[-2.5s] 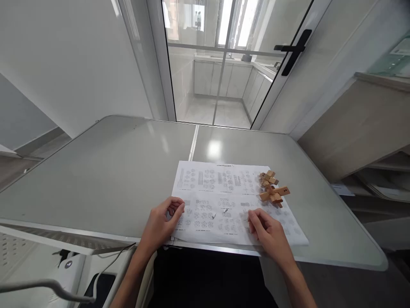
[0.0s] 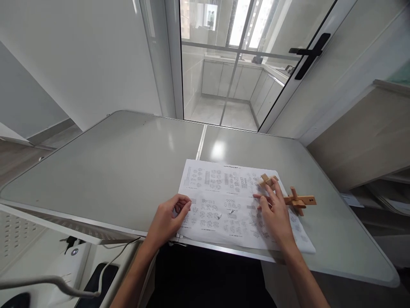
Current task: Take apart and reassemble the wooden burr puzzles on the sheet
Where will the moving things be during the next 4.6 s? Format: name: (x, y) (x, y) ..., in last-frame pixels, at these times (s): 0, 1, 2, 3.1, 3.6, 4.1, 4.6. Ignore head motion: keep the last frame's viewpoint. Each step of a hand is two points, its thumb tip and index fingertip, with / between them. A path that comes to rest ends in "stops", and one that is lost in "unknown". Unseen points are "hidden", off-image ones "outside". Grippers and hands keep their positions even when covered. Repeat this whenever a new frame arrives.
small light wooden notched block: (267, 181) (237, 203) (220, 208) (222, 219) (225, 228) stops
left hand: (191, 203)/(190, 206) (191, 203)/(191, 206) (227, 215)/(225, 195) (231, 235)/(227, 204) (234, 253)/(232, 207) (234, 248)/(230, 207) (237, 248)/(229, 209)
right hand: (262, 194)/(263, 178) (243, 223)/(238, 203) (229, 220)/(223, 203) (234, 217)/(226, 215) (232, 229)/(223, 238) (227, 230)/(229, 229) (230, 231)/(232, 228)

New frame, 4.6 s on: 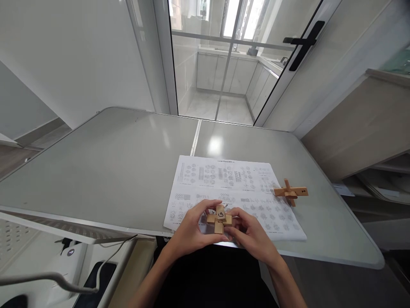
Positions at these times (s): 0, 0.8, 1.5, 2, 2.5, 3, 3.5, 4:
small light wooden notched block: (219, 222) (220, 226) (221, 233) (209, 204) (210, 205) hidden hidden hidden
small light wooden notched block: (222, 219) (217, 224) (221, 221) (232, 202) (227, 206) (220, 209) stops
small light wooden notched block: hidden hidden (228, 223) (238, 204) (233, 206) (229, 209) (227, 209) (225, 211)
left hand: (230, 241)/(223, 204) (230, 247)/(223, 201) (232, 252)/(231, 209) (218, 212)/(208, 191) (219, 215)/(218, 196) (218, 212)/(220, 210) stops
right hand: (224, 225)/(225, 222) (221, 240)/(219, 204) (224, 241)/(221, 206) (235, 210)/(236, 194) (230, 215)/(230, 195) (229, 215)/(227, 194) stops

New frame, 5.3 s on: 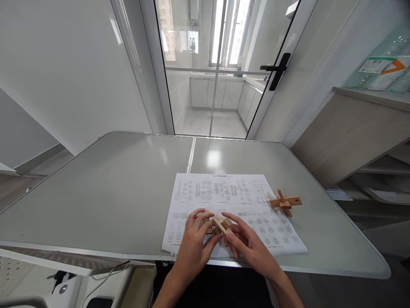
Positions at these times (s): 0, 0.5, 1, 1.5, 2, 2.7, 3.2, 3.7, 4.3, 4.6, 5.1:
small light wooden notched block: (221, 226) (222, 224) (222, 224) (223, 224) (222, 223) (216, 226) (212, 219) (191, 219) (202, 225) stops
small light wooden notched block: (220, 227) (220, 226) (220, 225) (220, 225) (220, 225) (227, 227) (231, 226) (215, 222) stops
left hand: (218, 234)/(220, 230) (217, 235)/(221, 229) (218, 234)/(221, 227) (218, 235)/(221, 229) (217, 235)/(221, 228) (219, 235)/(219, 230) (211, 226)/(209, 226) (192, 222)/(186, 226) (202, 240)/(199, 232) (207, 241)/(203, 215) (212, 231)/(214, 213)
right hand: (227, 232)/(219, 215) (228, 233)/(219, 216) (227, 233)/(219, 217) (227, 234)/(219, 218) (226, 232)/(218, 218) (235, 224)/(223, 211) (242, 222)/(226, 214) (219, 224)/(215, 215) (213, 228)/(215, 218) (212, 229)/(214, 219) (215, 226)/(214, 219)

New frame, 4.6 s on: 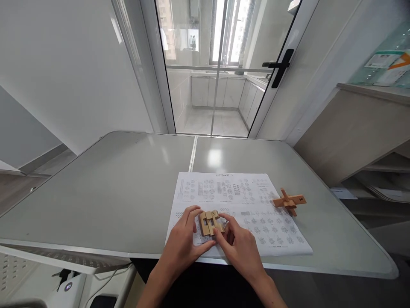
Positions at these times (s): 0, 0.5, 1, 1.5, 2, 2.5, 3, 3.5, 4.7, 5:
small light wooden notched block: (210, 223) (210, 223) (185, 186) (185, 184) (185, 183) (187, 182) stops
small light wooden notched block: (204, 224) (204, 225) (181, 188) (182, 187) stops
small light wooden notched block: (217, 222) (218, 220) (191, 185) (190, 183) (190, 182) (193, 179) (197, 178) stops
brown slotted wooden slat: (288, 203) (288, 203) (288, 203) (288, 203) (288, 203) (288, 197) (287, 198) (295, 202) (223, 230) (226, 231)
brown wooden slat marked 2: (290, 201) (290, 201) (290, 201) (290, 201) (290, 201) (292, 199) (292, 202) (295, 207) (228, 227) (230, 228)
brown wooden slat marked 3: (290, 204) (290, 204) (290, 204) (290, 204) (290, 204) (290, 202) (289, 204) (295, 204) (218, 225) (221, 227)
left hand: (210, 239)/(206, 214) (214, 230)/(216, 212) (192, 189)/(186, 180) (192, 186)/(185, 177) (192, 186)/(184, 177) (193, 184)/(181, 172) (190, 181)/(187, 177) (201, 187)/(200, 182) (231, 257)/(225, 208) (235, 259)/(229, 209)
right hand: (215, 228)/(216, 217) (218, 225)/(216, 218) (221, 225)/(218, 216) (222, 226)/(219, 218) (268, 210)/(267, 209) (290, 202)/(288, 199) (285, 202)/(288, 214) (281, 203)/(281, 215) (230, 231)/(224, 237) (232, 229)/(226, 237)

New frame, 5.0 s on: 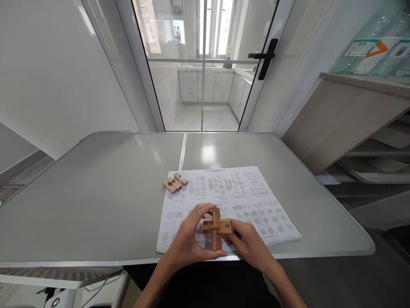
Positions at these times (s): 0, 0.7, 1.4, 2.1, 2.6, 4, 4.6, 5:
brown slotted wooden slat: (217, 230) (225, 231) (218, 229) (220, 229) (221, 230) (223, 225) (226, 230) (227, 236)
brown wooden slat marked 2: (221, 227) (227, 227) (225, 224) (224, 227) (223, 228) (223, 224) (226, 227) (230, 231)
brown wooden slat marked 3: (212, 227) (226, 229) (221, 227) (219, 229) (221, 229) (224, 224) (227, 232) (231, 238)
left hand: (227, 257)/(219, 207) (241, 267)/(229, 207) (225, 240)/(222, 202) (237, 250)/(225, 201) (239, 253)/(226, 208) (236, 254)/(223, 201) (236, 253)/(229, 208) (235, 251)/(232, 213)
right hand: (224, 227)/(219, 235) (227, 231)/(230, 242) (230, 219)/(222, 215) (233, 218)/(241, 236) (231, 219)/(239, 238) (233, 219)/(241, 235) (234, 224)/(243, 240) (237, 229)/(246, 246)

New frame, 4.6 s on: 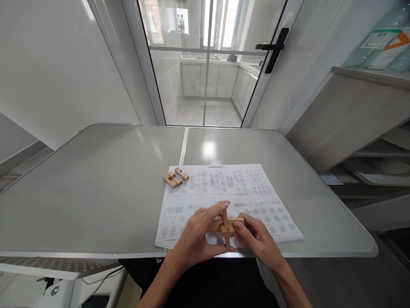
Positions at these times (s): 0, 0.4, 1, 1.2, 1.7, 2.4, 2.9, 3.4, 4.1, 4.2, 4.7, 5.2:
brown slotted wooden slat: (226, 228) (228, 234) (229, 234) (229, 234) (229, 235) (207, 205) (205, 206) (199, 200) stops
brown wooden slat marked 2: (227, 224) (231, 228) (237, 229) (238, 228) (238, 229) (248, 215) (242, 212) (229, 213) (216, 203) (215, 203) (185, 191) (194, 210)
brown wooden slat marked 3: (227, 229) (231, 236) (234, 240) (235, 241) (238, 242) (251, 223) (240, 222) (229, 225) (221, 214) (219, 215) (207, 223) (215, 197)
left hand: (236, 250)/(230, 205) (235, 249)/(233, 211) (234, 242)/(236, 215) (233, 241)/(235, 213) (233, 240)/(236, 214) (216, 214)/(201, 188) (211, 210)/(207, 190) (217, 218)/(218, 220) (205, 213)/(207, 210) (203, 213)/(206, 212) (182, 202)/(182, 206) (185, 200)/(183, 215)
right hand: (235, 222)/(243, 237) (238, 227)/(246, 244) (230, 244)/(230, 208) (233, 243)/(228, 212) (241, 245)/(232, 216) (252, 223)/(248, 209) (239, 228)/(241, 204) (229, 244)/(228, 201) (220, 210)/(217, 218) (219, 213)/(220, 228) (206, 221)/(214, 239) (213, 199)/(219, 213)

